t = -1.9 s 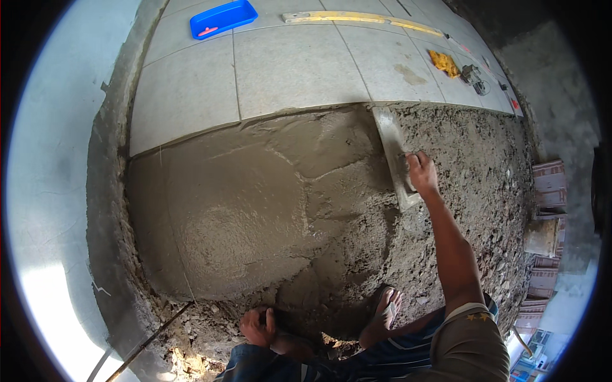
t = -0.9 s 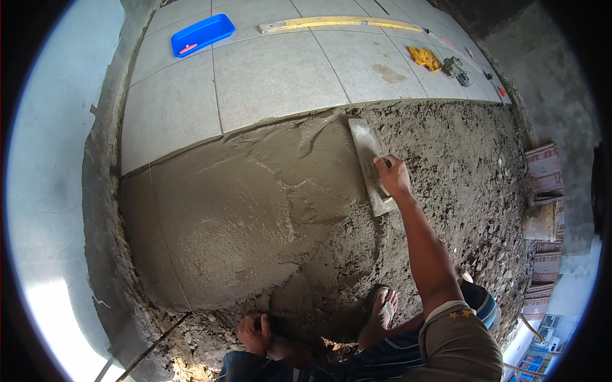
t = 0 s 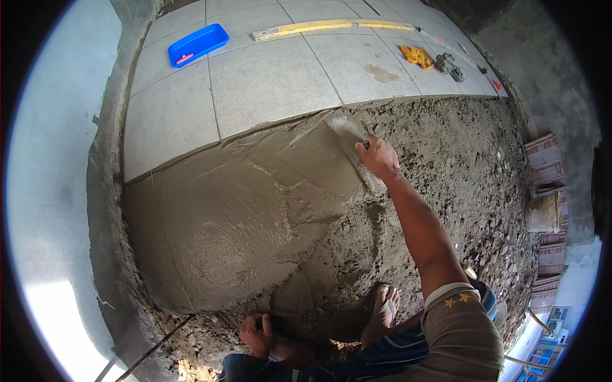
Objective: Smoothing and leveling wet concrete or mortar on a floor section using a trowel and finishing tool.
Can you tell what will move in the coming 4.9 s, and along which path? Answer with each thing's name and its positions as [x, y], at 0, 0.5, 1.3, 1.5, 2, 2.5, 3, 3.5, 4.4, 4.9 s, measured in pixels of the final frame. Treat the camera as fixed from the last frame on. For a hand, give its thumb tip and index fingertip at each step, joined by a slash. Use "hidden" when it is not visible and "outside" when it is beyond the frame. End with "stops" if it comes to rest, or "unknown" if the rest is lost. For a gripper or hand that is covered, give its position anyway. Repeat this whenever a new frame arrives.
rectangular steel finishing trowel: [358, 153] [386, 162] [354, 156] [330, 168] [352, 159] [337, 238] [276, 176] [325, 253] [384, 213] [260, 268]
right hand: [357, 147]/[366, 144] [392, 152]/[388, 158] [355, 147]/[363, 150] [333, 162]/[342, 160] [351, 151]/[358, 150] [341, 238]/[341, 223] [279, 179]/[285, 169] [332, 268]/[335, 253] [383, 214]/[388, 209] [269, 277]/[269, 262]

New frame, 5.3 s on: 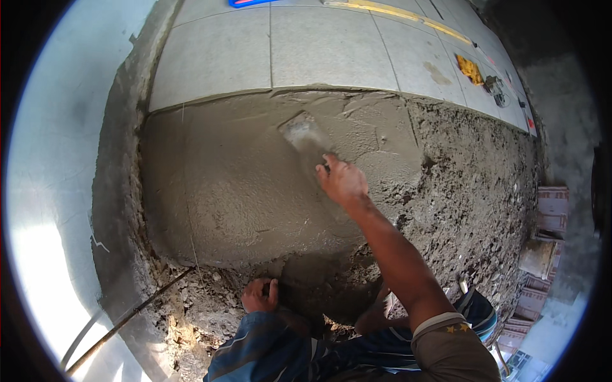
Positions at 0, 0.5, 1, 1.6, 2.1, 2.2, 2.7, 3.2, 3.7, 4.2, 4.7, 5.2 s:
rectangular steel finishing trowel: [319, 158] [389, 174] [286, 150] [376, 146] [300, 149] [318, 149] [298, 155] [335, 143] [378, 144] [376, 182] [418, 170] [407, 155]
right hand: [320, 169]/[328, 159] [388, 170]/[392, 167] [280, 149]/[288, 147] [378, 140]/[379, 142] [302, 148]/[309, 149] [321, 143]/[326, 145] [296, 157]/[299, 148] [332, 136]/[333, 134] [380, 138]/[377, 143] [384, 184]/[384, 179] [424, 161]/[425, 177] [416, 146]/[409, 157]

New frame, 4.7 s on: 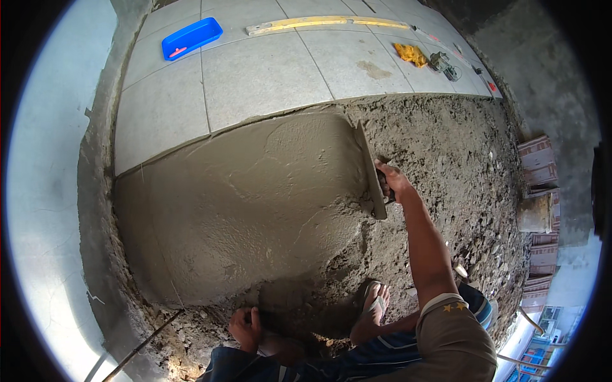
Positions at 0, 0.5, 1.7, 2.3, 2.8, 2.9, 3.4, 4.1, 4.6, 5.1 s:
rectangular steel finishing trowel: [373, 172] [358, 160] [295, 161] [351, 151] [294, 164] [280, 170] [236, 183] [261, 178] [221, 193] [358, 178]
right hand: [377, 161]/[382, 177] [364, 149]/[362, 162] [289, 164]/[304, 159] [348, 143]/[356, 149] [292, 159]/[303, 158] [277, 163]/[290, 161] [230, 175]/[245, 172] [256, 170]/[270, 164] [218, 198]/[231, 190] [354, 170]/[362, 169]

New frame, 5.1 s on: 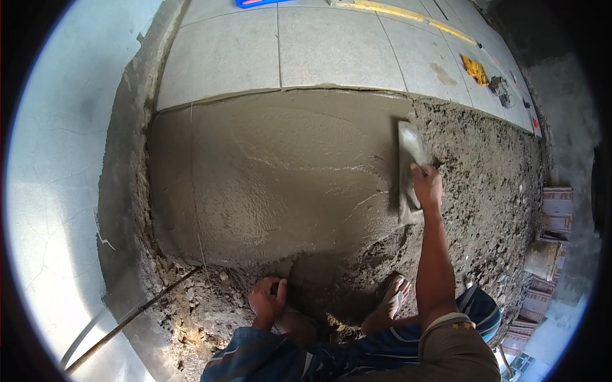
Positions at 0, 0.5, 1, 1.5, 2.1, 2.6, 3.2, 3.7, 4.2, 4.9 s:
rectangular steel finishing trowel: [413, 172] [330, 200] [314, 158] [283, 203] [323, 159] [359, 180] [389, 182] [418, 193] [421, 244] [372, 240]
right hand: [412, 163]/[417, 165] [330, 211]/[335, 196] [315, 155]/[323, 146] [280, 219]/[282, 207] [319, 163]/[318, 160] [369, 195]/[358, 192] [391, 187]/[387, 185] [423, 193]/[423, 187] [431, 239]/[420, 242] [393, 238]/[381, 245]

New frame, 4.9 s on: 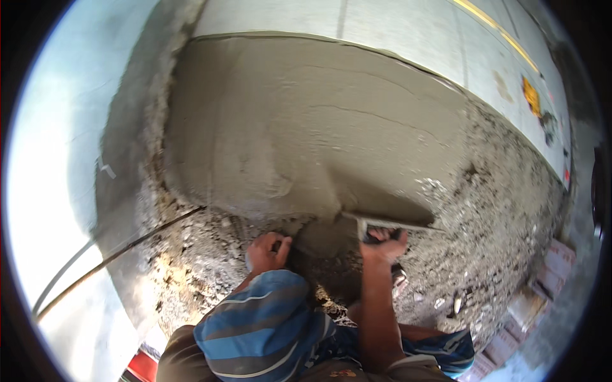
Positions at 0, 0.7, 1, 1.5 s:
rectangular steel finishing trowel: [387, 224] [353, 245] [383, 237] [512, 193]
small dark-handled trowel: [276, 246] [275, 257] [252, 233] [263, 258]
left hand: [286, 238]/[281, 242] [263, 240]/[270, 241] [263, 237]/[267, 238] [254, 231]/[251, 235]
right hand: [408, 231]/[394, 233] [351, 259]/[361, 258] [387, 248]/[398, 247] [500, 202]/[508, 205]

